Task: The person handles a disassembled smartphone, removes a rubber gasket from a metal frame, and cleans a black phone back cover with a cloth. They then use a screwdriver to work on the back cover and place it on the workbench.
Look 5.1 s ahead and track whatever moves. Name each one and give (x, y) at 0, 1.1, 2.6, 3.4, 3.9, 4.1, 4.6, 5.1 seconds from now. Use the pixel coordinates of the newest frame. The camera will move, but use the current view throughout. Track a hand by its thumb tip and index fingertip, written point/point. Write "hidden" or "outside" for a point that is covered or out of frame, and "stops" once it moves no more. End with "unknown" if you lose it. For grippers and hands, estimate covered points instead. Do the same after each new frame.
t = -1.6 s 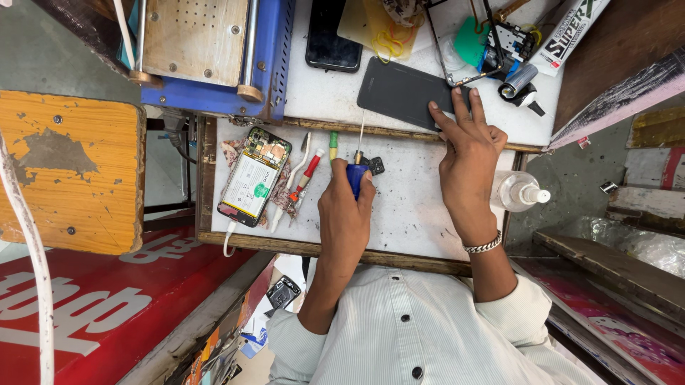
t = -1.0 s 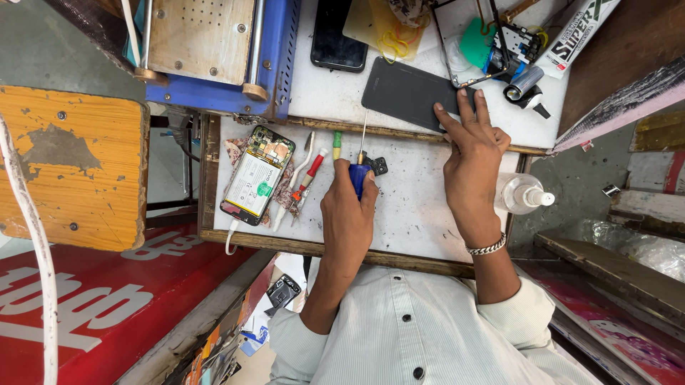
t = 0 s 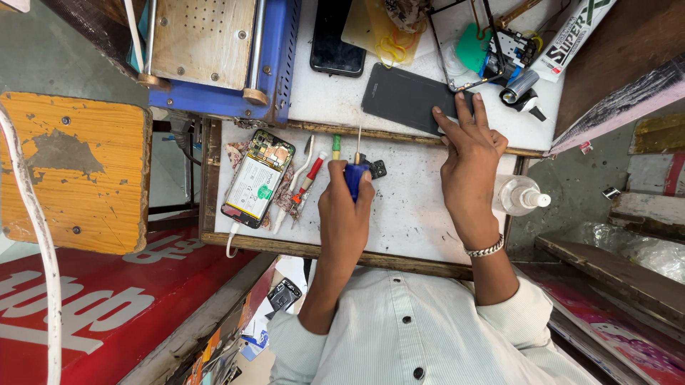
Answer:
black phone back cover: (417, 102) (422, 116) (421, 111) (420, 111) (410, 105) (409, 108) (401, 80) (403, 76)
blue electric screwdriver tool: (354, 187) (387, 266) (328, 240) (321, 235) (321, 237) (323, 238) (364, 209) (373, 201)
left hand: (367, 175)/(353, 175) (399, 275)/(403, 247) (329, 222)/(335, 201) (320, 214)/(327, 195) (319, 214)/(324, 194) (323, 215)/(330, 198) (374, 203)/(373, 188) (383, 192)/(373, 176)
right hand: (451, 137)/(435, 109) (463, 190)/(445, 194) (409, 144)/(393, 110) (429, 141)/(405, 103) (441, 124)/(410, 94) (439, 158)/(415, 119) (397, 148)/(391, 110) (405, 136)/(392, 107)

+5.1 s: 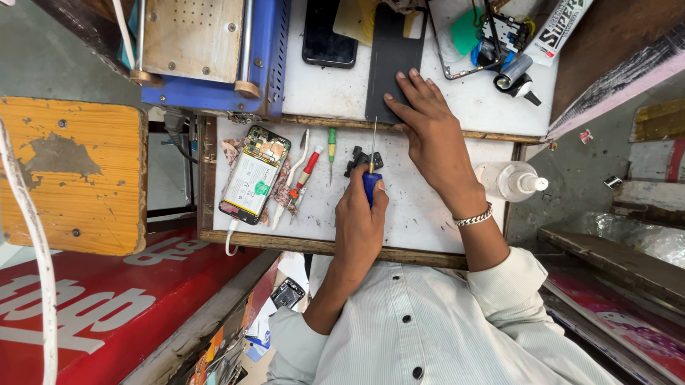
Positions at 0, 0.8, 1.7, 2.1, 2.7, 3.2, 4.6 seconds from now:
blue electric screwdriver tool: (370, 192) (365, 192) (357, 188) (358, 187) (357, 187) (356, 187) (359, 175)
left hand: (380, 183)/(370, 167) (376, 186)/(366, 164) (370, 183)/(359, 159) (371, 183)/(362, 157) (372, 181)/(362, 157) (370, 182)/(360, 158) (371, 169)/(362, 150)
right hand: (400, 126)/(386, 97) (394, 127)/(401, 97) stops

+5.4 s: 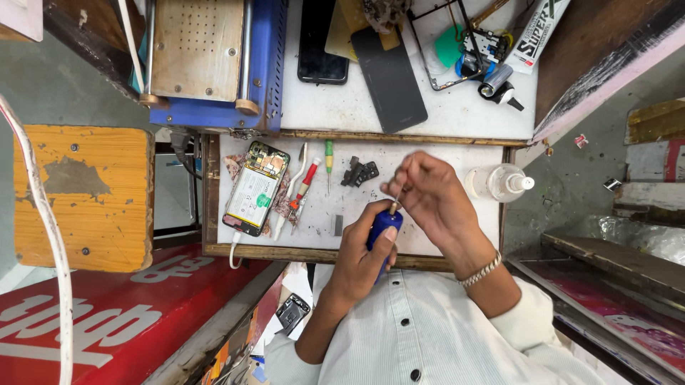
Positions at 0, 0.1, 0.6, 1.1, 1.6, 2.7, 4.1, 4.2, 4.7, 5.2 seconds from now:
black phone back cover: (390, 78) (390, 78) (402, 110) (406, 109) stops
blue electric screwdriver tool: (382, 235) (374, 238) (349, 207) (358, 191) (361, 187) (358, 182) (371, 179) (381, 201) (386, 249) (387, 237)
left hand: (393, 231)/(398, 211) (385, 235)/(390, 217) (358, 203)/(351, 182) (366, 184)/(356, 164) (369, 178)/(355, 158) (367, 172)/(352, 157) (382, 175)/(378, 158) (392, 195)/(392, 175) (398, 245)/(403, 225) (394, 208)/(390, 202)
right hand: (417, 159)/(410, 163) (419, 121)/(414, 128) (413, 150)/(390, 120) (411, 152)/(378, 122) (408, 152)/(375, 121) (399, 152)/(363, 118) (405, 150)/(397, 119) (412, 149)/(406, 135) (444, 154)/(446, 163) (420, 211)/(418, 195)

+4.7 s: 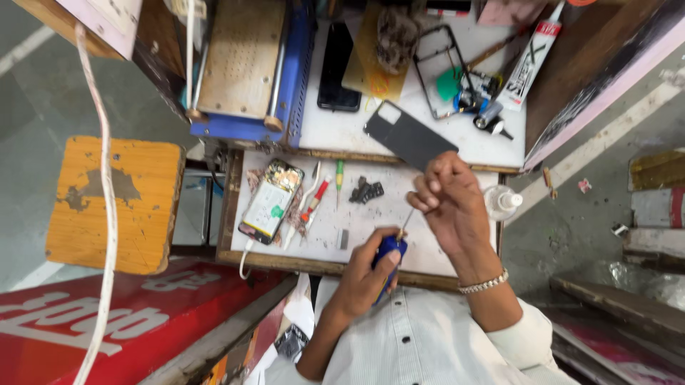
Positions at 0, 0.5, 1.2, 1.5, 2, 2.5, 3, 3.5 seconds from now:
black phone back cover: (411, 139) (411, 139) (402, 141) (343, 155) (354, 160) (408, 230) (390, 180) (414, 263)
blue electric screwdriver tool: (387, 260) (389, 251) (447, 210) (408, 133) (396, 92) stops
left hand: (398, 253)/(404, 238) (396, 221)/(393, 218) (414, 167)/(417, 177) (343, 183)/(357, 186) (352, 197)/(366, 200) (415, 189)/(384, 144) (461, 213)/(433, 153) unknown
right hand: (440, 170)/(442, 178) (420, 227)/(418, 212) (439, 219)/(443, 207) (398, 159)/(418, 128) (391, 134)/(406, 108) (426, 195)/(384, 188) (434, 183)/(390, 168) (438, 257)/(387, 229)

